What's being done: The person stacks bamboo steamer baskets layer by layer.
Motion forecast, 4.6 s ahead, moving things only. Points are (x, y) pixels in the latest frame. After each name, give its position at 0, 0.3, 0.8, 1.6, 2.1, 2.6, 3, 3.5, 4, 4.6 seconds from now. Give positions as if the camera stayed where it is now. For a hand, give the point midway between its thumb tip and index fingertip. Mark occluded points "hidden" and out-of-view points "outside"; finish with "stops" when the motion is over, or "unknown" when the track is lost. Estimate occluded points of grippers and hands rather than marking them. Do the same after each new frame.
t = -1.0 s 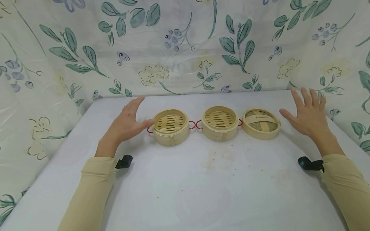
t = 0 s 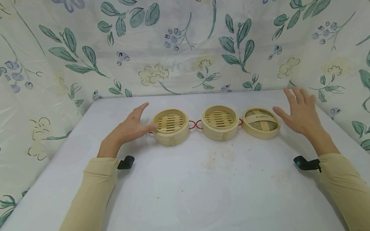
left hand: (144, 113) (146, 115) (152, 120) (155, 124) stops
right hand: (269, 98) (267, 98) (264, 97) (245, 102) (222, 112) (217, 117) (213, 123) (212, 130) (215, 133) (216, 133)

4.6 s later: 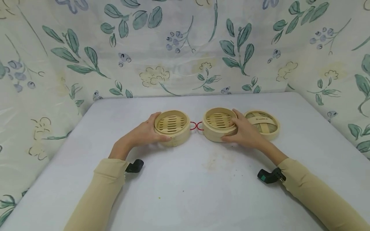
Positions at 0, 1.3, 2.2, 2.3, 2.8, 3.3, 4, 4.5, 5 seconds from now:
bamboo steamer basket with red handles: (172, 128) (183, 129) (183, 130) (183, 130) (181, 132) (181, 136) (181, 138) stops
bamboo steamer basket with red handles: (220, 124) hidden (211, 110) (208, 110) (194, 115) (187, 116) (182, 117) stops
left hand: (157, 124) (166, 127) stops

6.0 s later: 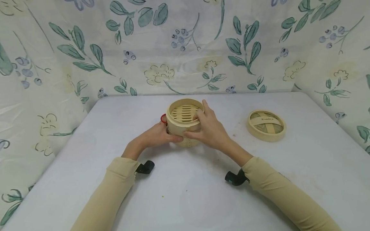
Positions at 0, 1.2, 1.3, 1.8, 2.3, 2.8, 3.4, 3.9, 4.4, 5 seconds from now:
right hand: (181, 127) (182, 126) (183, 125) (189, 119) (196, 114) (218, 104) (241, 107) (249, 113) (251, 121) (245, 121)

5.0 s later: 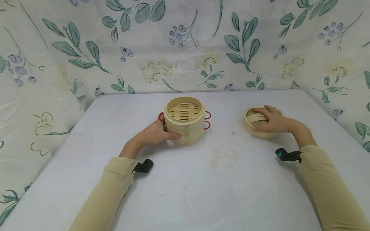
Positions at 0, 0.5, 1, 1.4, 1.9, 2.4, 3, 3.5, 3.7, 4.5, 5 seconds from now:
woven bamboo steamer lid: (261, 122) (261, 122) (262, 122) (262, 122) (260, 121) (259, 119) (257, 115) (255, 113) (254, 112) (247, 107) (243, 104)
right hand: (243, 119) (244, 120) (245, 122) (245, 122) (244, 120) (243, 117) (242, 114) (240, 111) (239, 111) (232, 106) (228, 104)

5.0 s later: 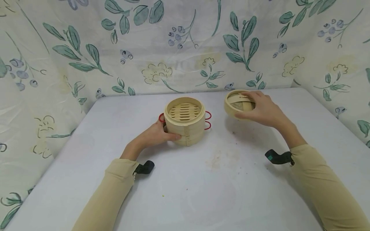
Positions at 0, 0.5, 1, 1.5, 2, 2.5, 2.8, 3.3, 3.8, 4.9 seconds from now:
woven bamboo steamer lid: (242, 104) (239, 104) (236, 103) (224, 97) (211, 100) (198, 103) (192, 103) (184, 105) stops
right hand: (228, 104) (225, 104) (222, 102) (211, 96) (199, 100) (185, 102) (179, 102) (172, 104) (169, 106) (179, 105)

